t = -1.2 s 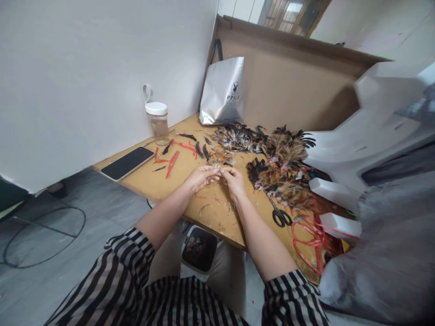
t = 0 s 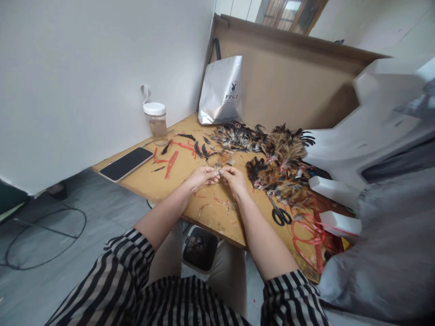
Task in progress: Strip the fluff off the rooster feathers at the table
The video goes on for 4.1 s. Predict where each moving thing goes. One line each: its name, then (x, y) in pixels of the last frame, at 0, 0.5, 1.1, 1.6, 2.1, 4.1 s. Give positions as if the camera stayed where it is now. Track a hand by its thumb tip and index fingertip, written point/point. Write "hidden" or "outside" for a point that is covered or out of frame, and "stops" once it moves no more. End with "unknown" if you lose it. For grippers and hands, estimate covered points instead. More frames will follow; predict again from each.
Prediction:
right hand: (222, 170)/(222, 171) (227, 180)/(223, 177) (230, 171)/(230, 172) (227, 171)/(228, 173) (233, 167)/(236, 169) (221, 170)/(223, 173)

